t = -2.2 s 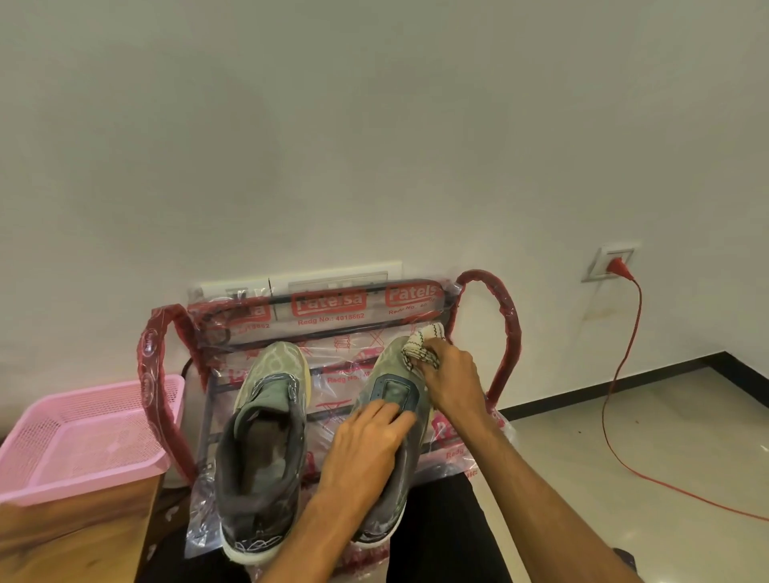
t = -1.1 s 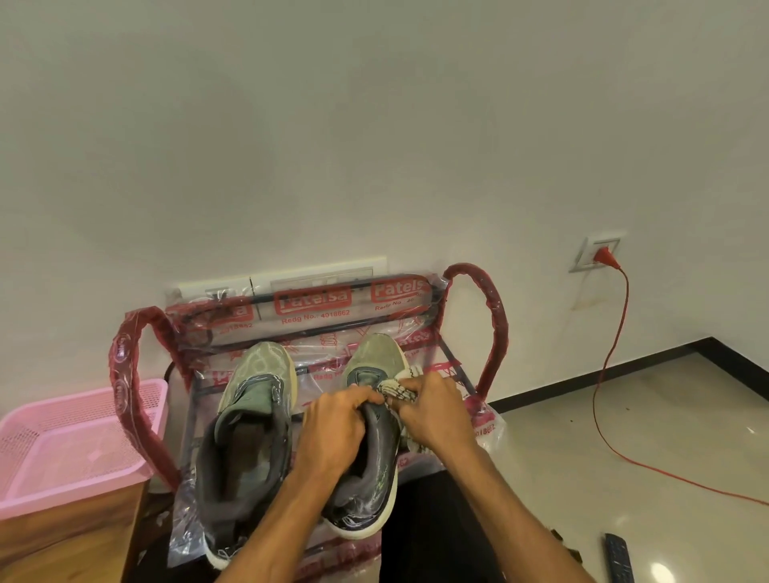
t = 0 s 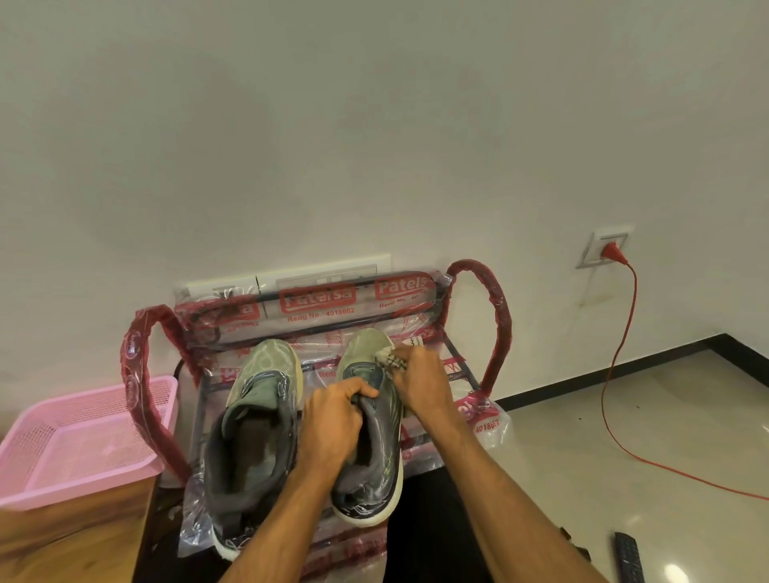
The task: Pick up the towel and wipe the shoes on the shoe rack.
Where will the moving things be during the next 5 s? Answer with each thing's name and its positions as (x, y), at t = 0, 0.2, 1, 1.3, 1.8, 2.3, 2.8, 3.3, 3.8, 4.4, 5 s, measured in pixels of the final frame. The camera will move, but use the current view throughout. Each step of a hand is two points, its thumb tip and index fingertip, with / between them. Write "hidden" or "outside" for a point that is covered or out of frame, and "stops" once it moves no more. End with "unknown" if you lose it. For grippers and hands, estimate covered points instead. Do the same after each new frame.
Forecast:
checkered towel: (394, 358) (399, 374) (390, 382) (391, 370) (394, 370) (388, 363) (398, 385) (396, 365) (385, 364) (383, 357) (372, 351)
gray-green sneaker: (367, 427) (370, 429) (369, 427) (367, 426) (372, 427) (374, 428) (373, 431) (371, 429) (372, 430) (376, 431) (378, 437)
left hand: (343, 407)/(375, 390) (350, 407)/(382, 393) (346, 407)/(379, 392) (352, 403)/(381, 390) (369, 435)/(387, 405) (372, 444)/(390, 415) (367, 419)/(384, 406) (357, 439)/(380, 409) (369, 427)/(387, 412) (374, 450)/(390, 427) (385, 458)/(396, 431)
right hand: (390, 368)/(386, 358) (402, 389)/(392, 367) (392, 393)/(390, 397) (389, 385)/(388, 387) (389, 378)/(386, 372) (387, 368)/(386, 363) (392, 389)/(404, 396) (379, 364)/(394, 351) (375, 377)/(383, 352) (382, 374)/(377, 348) (387, 399)/(368, 367)

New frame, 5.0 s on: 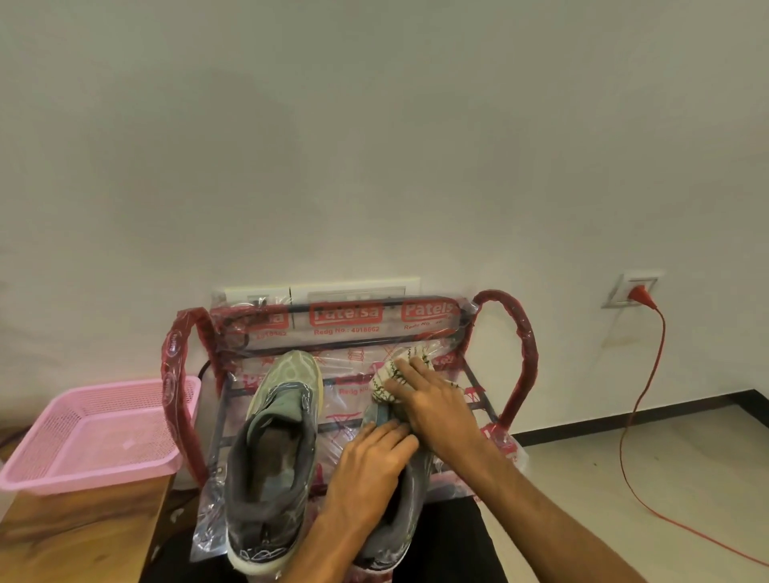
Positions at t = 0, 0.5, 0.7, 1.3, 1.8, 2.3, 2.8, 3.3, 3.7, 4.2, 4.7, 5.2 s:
checkered towel: (395, 373) (430, 365) (425, 379) (428, 350) (433, 358) (451, 390) (418, 384) (428, 392) (414, 408) (432, 364) (423, 353) (417, 377)
gray-green sneaker: (396, 460) (400, 459) (401, 461) (404, 455) (401, 458) (400, 460) (395, 460) (387, 447) (369, 446) (382, 443) (395, 450) (394, 461)
left hand: (401, 483)/(415, 456) (401, 480)/(418, 454) (404, 482)/(419, 454) (400, 488)/(418, 459) (402, 476)/(416, 453) (396, 453)/(411, 445) (388, 437)/(407, 428) (386, 418)/(401, 409) (369, 413)/(391, 397) (390, 450)/(396, 424) (404, 500)/(408, 465) (391, 422)/(408, 396)
right hand: (406, 423)/(390, 388) (427, 386)/(418, 349) (426, 404)/(413, 367) (427, 400)/(416, 351) (429, 386)/(421, 346) (458, 395)/(448, 386) (416, 402)/(406, 381) (433, 396)/(416, 378) (417, 414)/(400, 397) (439, 369)/(426, 346) (411, 396)/(396, 359) (420, 404)/(398, 378)

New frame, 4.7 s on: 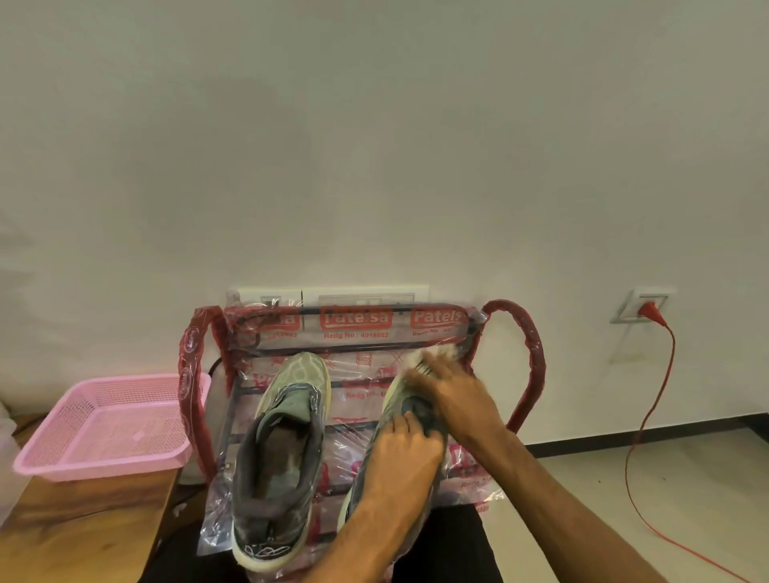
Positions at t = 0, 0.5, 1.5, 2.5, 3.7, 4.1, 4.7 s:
checkered towel: (430, 359) (423, 384) (457, 366) (443, 386) (466, 393) (469, 364) (425, 377)
gray-green sneaker: (399, 454) (398, 465) (401, 442) (396, 447) (399, 450) (404, 439) (397, 441)
left hand: (406, 505)/(411, 471) (397, 426)/(414, 402) (424, 459)/(438, 435) (419, 419)/(428, 401) (418, 437)/(443, 417) (412, 403)/(428, 369) (407, 425)/(413, 405)
right hand: (417, 401)/(403, 365) (426, 411)/(404, 383) (452, 402)/(441, 370) (447, 409)/(426, 389) (466, 415)/(451, 384) (465, 386)/(457, 357) (435, 386)/(418, 365)

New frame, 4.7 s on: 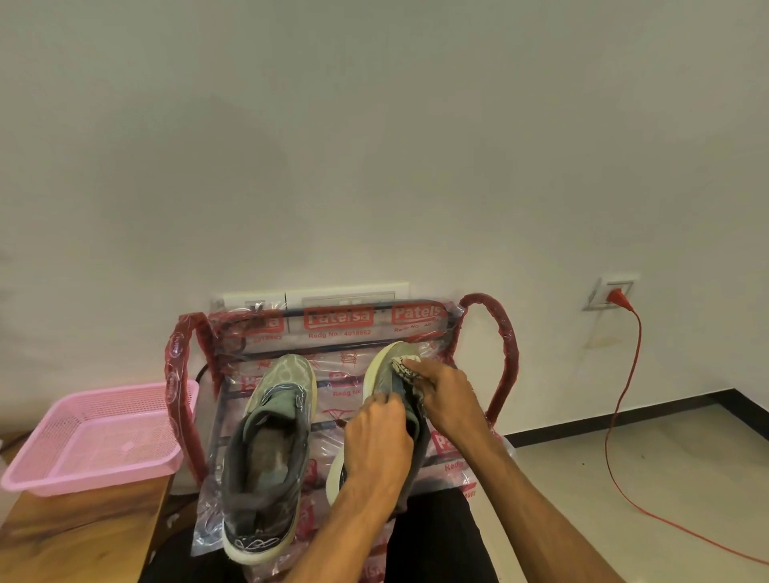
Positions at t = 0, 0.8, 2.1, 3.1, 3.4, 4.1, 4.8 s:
checkered towel: (407, 369) (419, 362) (430, 366) (425, 385) (436, 385) (410, 398) (435, 419)
gray-green sneaker: (382, 430) (396, 432) (396, 437) (379, 417) (399, 422) (397, 428) (403, 431)
left hand: (391, 415)/(396, 396) (418, 426)/(419, 406) (401, 420)/(399, 391) (398, 432)/(405, 406) (410, 410)/(414, 391) (404, 440)/(404, 395) (405, 449)/(408, 402)
right hand: (417, 377)/(400, 358) (421, 389)/(400, 368) (433, 390)/(418, 364) (438, 390)/(421, 370) (447, 391)/(427, 372) (420, 408)/(411, 392) (443, 410)/(431, 401)

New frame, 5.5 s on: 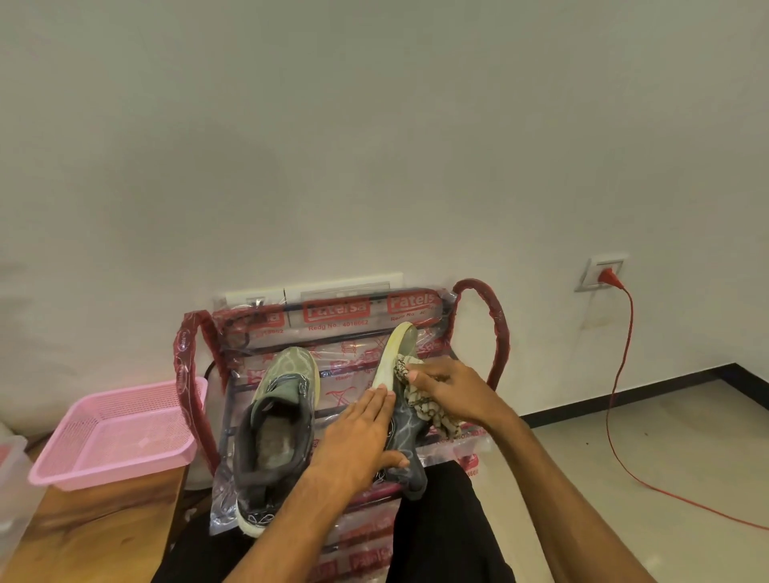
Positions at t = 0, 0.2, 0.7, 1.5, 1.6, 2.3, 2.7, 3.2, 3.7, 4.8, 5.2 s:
checkered towel: (423, 398) (420, 388) (401, 383) (400, 380) (400, 394) (419, 371) (396, 381) (433, 432) (405, 389) (397, 385) (393, 377)
left hand: (411, 453)/(395, 380) (403, 463)/(395, 381) (405, 458)/(392, 381) (405, 456)/(390, 379) (404, 455)/(390, 378) (405, 455)/(388, 378) (405, 452)/(386, 378) (405, 451)/(389, 379) (403, 448)/(383, 377) (401, 446)/(382, 377) (399, 442)/(378, 376)
right hand: (408, 374)/(402, 368) (415, 393)/(410, 360) (398, 396)/(400, 363) (393, 386)/(411, 382) (387, 390)/(406, 384) (421, 374)/(429, 366) (391, 374)/(404, 373) (421, 405)/(424, 395) (384, 390)/(393, 377) (401, 388)/(402, 381) (398, 386)/(391, 384)

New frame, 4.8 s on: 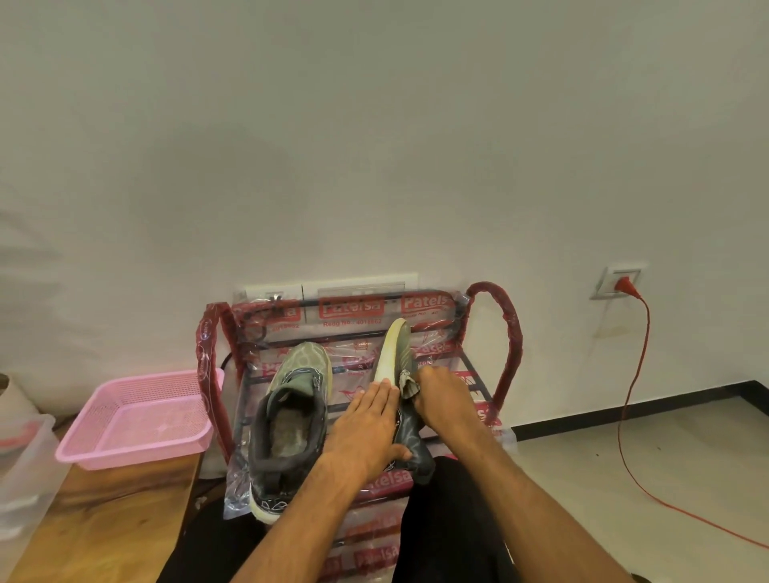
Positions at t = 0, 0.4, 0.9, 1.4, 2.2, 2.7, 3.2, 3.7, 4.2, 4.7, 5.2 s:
checkered towel: (410, 383) (406, 376) (410, 392) (414, 376) (409, 335) (405, 333) (412, 329) (409, 386) (408, 385) (414, 405) (405, 393)
left hand: (413, 443)/(396, 374) (411, 439)/(392, 373) (411, 441)/(393, 375) (410, 443)/(394, 375) (405, 444)/(392, 371) (404, 443)/(390, 370) (404, 446)/(391, 373) (405, 446)/(389, 373) (406, 442)/(390, 371) (408, 443)/(392, 371) (380, 465)/(391, 370)
right hand: (414, 387)/(415, 380) (411, 384)/(404, 383) (414, 401)/(407, 398) (420, 377)/(421, 372) (417, 337)/(407, 337) (413, 335)/(400, 329) (420, 330)/(412, 329) (415, 387)/(401, 387) (408, 387)/(404, 384) (411, 410)/(400, 407) (415, 395)/(401, 387)

